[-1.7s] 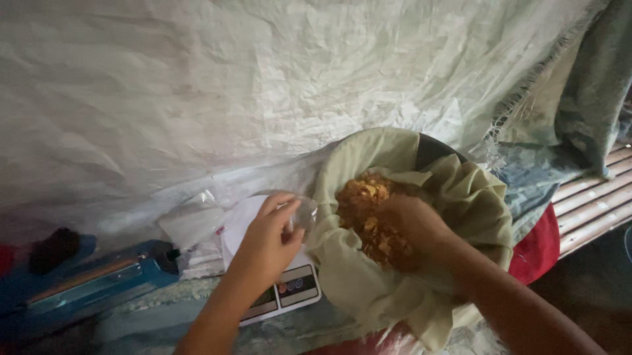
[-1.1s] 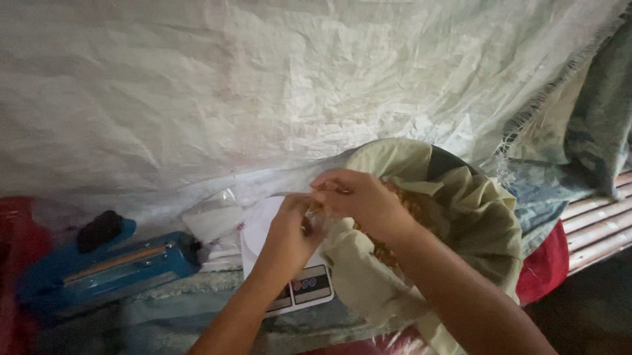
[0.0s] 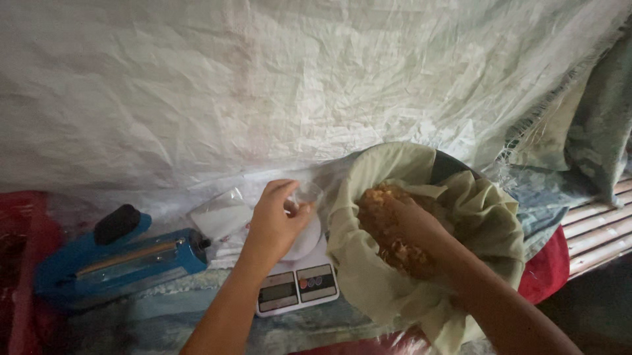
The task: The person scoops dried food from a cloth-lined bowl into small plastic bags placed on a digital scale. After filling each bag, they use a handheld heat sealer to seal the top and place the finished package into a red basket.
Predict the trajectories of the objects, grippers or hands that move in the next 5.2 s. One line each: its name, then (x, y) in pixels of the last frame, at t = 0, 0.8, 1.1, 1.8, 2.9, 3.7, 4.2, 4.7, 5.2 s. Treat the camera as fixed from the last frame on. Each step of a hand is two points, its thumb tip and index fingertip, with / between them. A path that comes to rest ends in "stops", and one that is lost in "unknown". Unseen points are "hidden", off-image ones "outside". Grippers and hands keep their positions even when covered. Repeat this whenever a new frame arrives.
small clear plastic bag: (303, 200) (316, 203) (304, 207) (300, 211) (296, 209) (303, 206) (308, 220) stops
handful of golden dried chips: hidden (382, 177) (316, 196) (301, 210) hidden hidden hidden hidden hidden
left hand: (307, 207)/(298, 182) (319, 213)/(310, 189) (313, 213)/(303, 189) (301, 213)/(294, 193) (275, 208)/(289, 203) (287, 194)/(276, 201) (298, 207)/(303, 196) (303, 210)/(306, 188) (306, 215)/(306, 190)
right hand: (383, 234)/(382, 201) (379, 187)/(376, 184) (314, 204)/(311, 191) (306, 199)/(301, 191) (315, 201)/(309, 199) (320, 211)/(317, 207) (383, 234)/(373, 209) (409, 219)/(402, 216) (395, 184)/(394, 178)

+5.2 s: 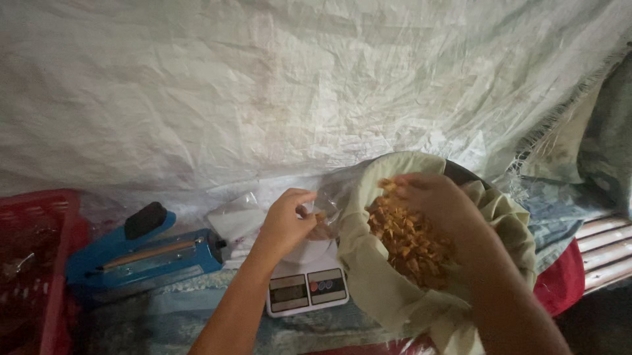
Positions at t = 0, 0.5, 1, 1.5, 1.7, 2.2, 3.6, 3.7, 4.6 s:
small clear plastic bag: (320, 221) (316, 221) (312, 221) (282, 194) (294, 199) (316, 212) (301, 218) stops
handful of golden dried chips: (390, 185) (317, 207) hidden hidden hidden hidden hidden hidden hidden
left hand: (315, 218)/(315, 194) (306, 216)/(308, 197) (304, 218)/(303, 198) (279, 195)/(280, 173) (290, 198)/(291, 175) (311, 209)/(313, 185) (291, 212)/(287, 196) (289, 209)/(289, 195) (287, 213)/(284, 209)
right hand: (399, 189)/(399, 184) (320, 208)/(313, 199) (323, 206)/(311, 198) (352, 194)/(346, 188) (379, 228)/(378, 220) (407, 234)/(403, 235) (324, 236)/(326, 237) (336, 276)/(338, 274) (300, 211)/(295, 208)

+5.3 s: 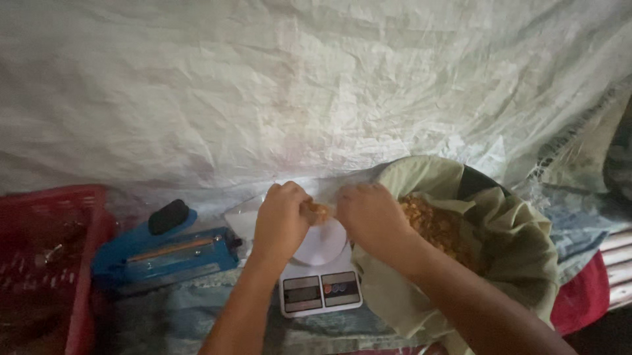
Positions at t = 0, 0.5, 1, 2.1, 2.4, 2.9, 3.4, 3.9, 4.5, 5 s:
small clear plastic bag: (319, 212) (322, 222) (321, 212) (333, 241) (327, 241) (310, 227) (307, 199) (291, 199) (259, 228) (232, 246)
left hand: (307, 209)/(312, 208) (318, 217)/(307, 219) (306, 211)/(306, 210) (311, 251)/(314, 246) (307, 240)/(305, 228) (293, 219)/(286, 211) (290, 183)/(305, 184) (275, 186)/(275, 176) (219, 206)/(233, 207) (189, 232)/(203, 225)
right hand: (348, 220)/(349, 214) (350, 232)/(348, 229) (352, 214)/(345, 208) (363, 249)/(359, 249) (362, 230)/(358, 226) (338, 217)/(338, 205) (323, 179)/(322, 150) (297, 170)/(291, 174) (281, 196)/(263, 210) (237, 216)/(227, 224)

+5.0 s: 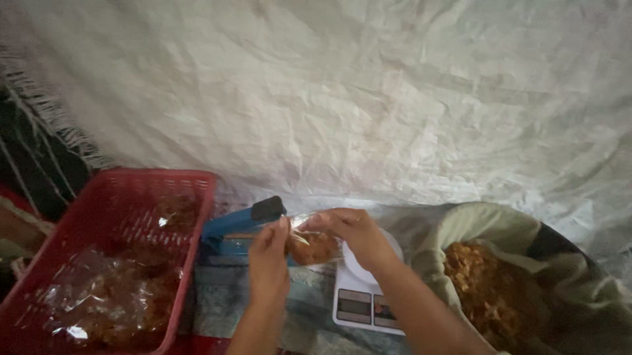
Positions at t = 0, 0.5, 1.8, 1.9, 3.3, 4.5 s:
small clear plastic bag: (313, 243) (252, 256) (241, 248) stops
left hand: (282, 223)/(291, 220) (239, 267)/(241, 255) (245, 246)/(237, 240) (245, 246)/(238, 241) (253, 250)/(223, 233) (246, 245)/(228, 234)
right hand: (324, 218)/(313, 223) (262, 237)/(256, 232) (276, 266)/(252, 247) (278, 265)/(256, 247) (247, 251)/(232, 231) (268, 246)/(256, 232)

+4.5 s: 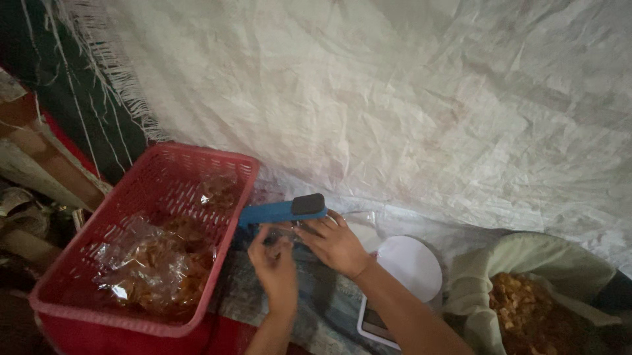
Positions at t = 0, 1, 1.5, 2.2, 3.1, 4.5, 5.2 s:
left hand: (285, 240)/(269, 226) (285, 241)/(267, 224) (283, 239)/(272, 229) (287, 245)/(263, 225) (292, 244)/(262, 225) (301, 241)/(303, 245) (298, 242)/(302, 245)
right hand: (307, 245)/(298, 229) (310, 253)/(296, 230) (310, 250)/(295, 232) (286, 249)/(274, 227) (316, 214)/(306, 195) (322, 230)/(315, 219) (323, 230)/(317, 220)

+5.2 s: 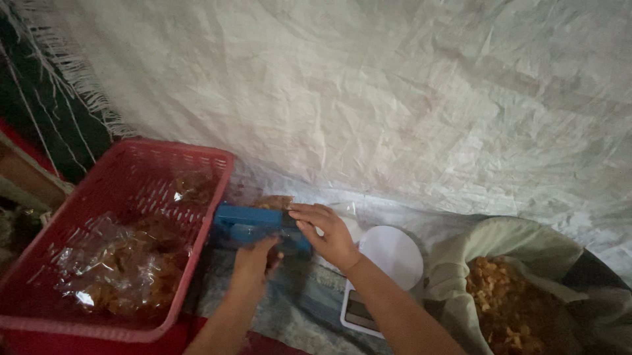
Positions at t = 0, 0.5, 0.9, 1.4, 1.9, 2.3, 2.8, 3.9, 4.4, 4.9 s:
small clear plastic bag: (267, 242) (267, 242) (263, 242) (265, 240) (265, 237) (303, 241) (343, 258) (301, 261) (270, 257) (268, 252)
left hand: (274, 238)/(279, 240) (279, 240)/(284, 242) (270, 235)/(277, 237) (270, 231)/(278, 233) (275, 235)/(284, 237) (309, 230)/(315, 238) (320, 237)/(328, 237) (274, 240)/(285, 237) (262, 254)/(267, 250) (261, 247)/(262, 244)
right hand: (298, 224)/(291, 214) (297, 224)/(290, 214) (295, 225)/(288, 214) (284, 216)/(278, 201) (287, 217)/(282, 189) (318, 235)/(311, 222) (360, 234)/(349, 236) (324, 238)/(319, 242) (300, 214)/(297, 211) (279, 218)/(274, 202)

